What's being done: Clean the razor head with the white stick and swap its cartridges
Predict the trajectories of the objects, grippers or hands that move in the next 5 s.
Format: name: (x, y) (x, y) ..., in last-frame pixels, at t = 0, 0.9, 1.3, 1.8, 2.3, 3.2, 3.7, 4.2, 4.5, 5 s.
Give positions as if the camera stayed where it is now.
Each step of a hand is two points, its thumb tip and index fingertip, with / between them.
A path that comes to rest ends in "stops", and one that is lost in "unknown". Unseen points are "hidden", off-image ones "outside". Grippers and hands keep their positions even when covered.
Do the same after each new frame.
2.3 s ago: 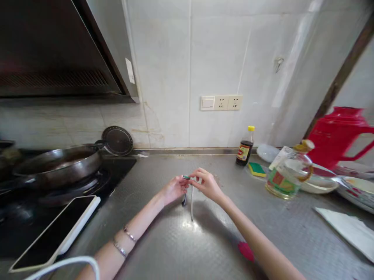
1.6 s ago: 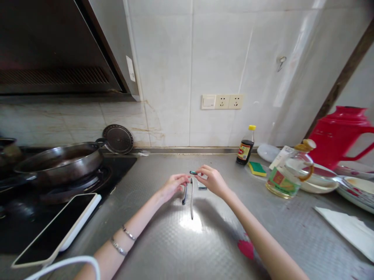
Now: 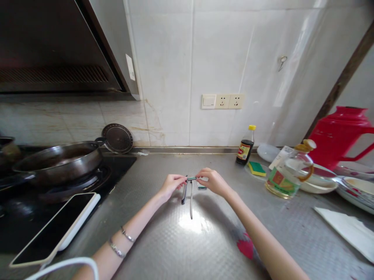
small green cylindrical cartridge: (192, 179) (203, 184) (202, 184) (203, 184) (202, 184) hidden hidden hidden hidden hidden
left hand: (188, 178)/(188, 180) (201, 191)/(200, 175) (201, 191)/(200, 179) (201, 191)/(200, 179) (201, 191)/(199, 181) stops
right hand: (198, 180)/(196, 179) (208, 184)/(205, 183) (207, 184)/(204, 184) (207, 185)/(204, 185) (208, 184)/(204, 185) (203, 184)/(201, 187) (202, 185)/(200, 187) (202, 186)/(200, 187) (203, 185)/(202, 186) (205, 183)/(202, 185)

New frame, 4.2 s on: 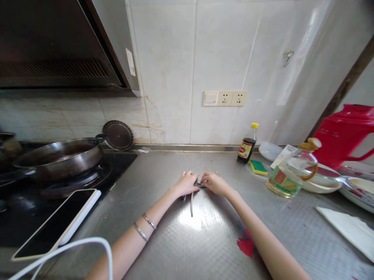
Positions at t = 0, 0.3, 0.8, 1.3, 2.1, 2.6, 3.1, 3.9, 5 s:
black and silver razor: (185, 198) (185, 198) (185, 198) (185, 198) (187, 185) (197, 179) (233, 185) (235, 188) (234, 188)
white toothbrush-like stick: (192, 203) (192, 203) (192, 203) (192, 203) (192, 203) (192, 203) (192, 203) (197, 192) (254, 197)
left hand: (200, 190)/(200, 180) (200, 190)/(200, 179) (200, 190)/(200, 180) (197, 182)/(196, 177) (184, 195)/(182, 196) (201, 193)/(196, 195) (195, 201)/(190, 202) (194, 196)/(192, 200) (211, 190)/(208, 181)
right hand: (202, 184)/(201, 185) (204, 183)/(202, 184) (205, 181)/(202, 183) (208, 176)/(205, 177) (201, 180)/(200, 184) (196, 184)/(199, 195) (234, 187)/(239, 195) (228, 186)/(233, 192) (249, 190)/(255, 198)

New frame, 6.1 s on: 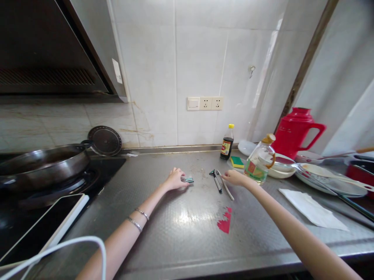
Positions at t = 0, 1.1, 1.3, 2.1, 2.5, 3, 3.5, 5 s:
black and silver razor: (216, 180) (216, 180) (216, 180) (216, 180) (216, 180) (216, 180) (216, 180) (211, 174)
bunch of green and silver cartridges: (188, 180) (232, 180) stops
left hand: (189, 185)/(186, 178) (193, 182)/(189, 176) (186, 182)/(184, 178) (165, 181)/(165, 178) (162, 182)/(164, 179) stops
right hand: (221, 176)/(225, 181) (234, 185)/(229, 176) (234, 185)/(228, 176) (212, 169)/(211, 172) (195, 178)/(196, 181) (194, 180)/(196, 183) (194, 179)/(195, 181) (211, 173)/(216, 180)

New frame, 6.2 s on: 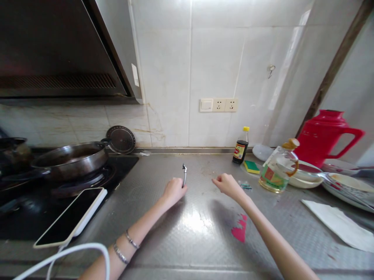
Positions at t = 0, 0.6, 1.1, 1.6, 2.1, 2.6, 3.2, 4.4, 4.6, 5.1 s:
black and silver razor: (185, 176) (180, 180) (179, 181) (180, 176) stops
white toothbrush-like stick: (239, 190) (238, 190) (238, 188) (207, 181) (196, 183) (190, 187) (190, 188) (189, 183) stops
bunch of green and silver cartridges: (245, 185) (245, 185) (245, 185) (245, 185) (245, 185) (245, 185) (243, 184) (226, 178) (207, 179) (198, 180)
left hand: (184, 186)/(182, 190) (179, 189)/(177, 191) (182, 189)/(176, 192) (198, 181)/(195, 188) (197, 185)/(195, 190) (189, 183)/(189, 182) (192, 178)/(189, 181) (173, 178)/(173, 182) stops
right hand: (213, 180)/(218, 189) (239, 194)/(247, 201) (241, 196)/(245, 203) (209, 192)/(212, 197) (199, 197)/(201, 201) (212, 190)/(216, 196) (242, 183)/(238, 179) (227, 183)/(224, 171) (209, 184)/(204, 170) (201, 185)/(195, 172)

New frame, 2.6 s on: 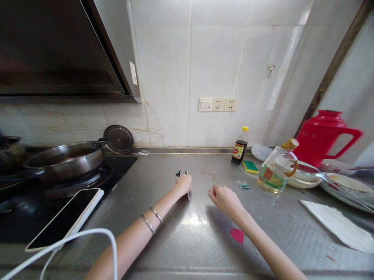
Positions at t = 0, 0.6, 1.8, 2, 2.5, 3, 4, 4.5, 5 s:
bunch of green and silver cartridges: (244, 185) (243, 184) (225, 178) (206, 179) (196, 180) stops
left hand: (188, 184)/(188, 182) (191, 178)/(188, 181) (172, 178)/(172, 183) (171, 178)/(171, 183) (172, 177)/(171, 182) (164, 171)/(165, 175) (164, 176)/(164, 172) (164, 177)/(164, 172) (180, 181)/(176, 183)
right hand: (211, 191)/(215, 197) (241, 183)/(237, 179) (226, 184)/(223, 171) (208, 184)/(203, 171) (199, 185)/(194, 172) (211, 173)/(210, 168) (225, 176)/(222, 173) stops

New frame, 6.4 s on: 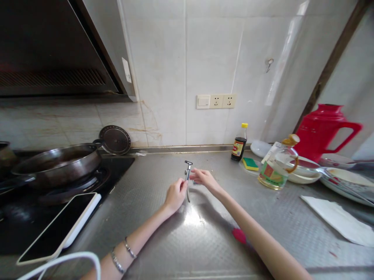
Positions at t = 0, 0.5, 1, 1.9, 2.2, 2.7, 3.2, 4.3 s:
black and silver razor: (188, 173) (191, 177) (190, 186) (188, 190) (188, 190) (191, 186) stops
left hand: (187, 182)/(187, 187) (173, 168)/(175, 177) (180, 166)/(190, 171) (180, 169)/(191, 172) (182, 169)/(191, 172) (182, 172)/(188, 170) stops
right hand: (194, 169)/(189, 173) (189, 167)/(186, 173) (189, 174)/(188, 185) (185, 178)/(185, 190) (186, 178)/(186, 190) (188, 173)/(188, 187) stops

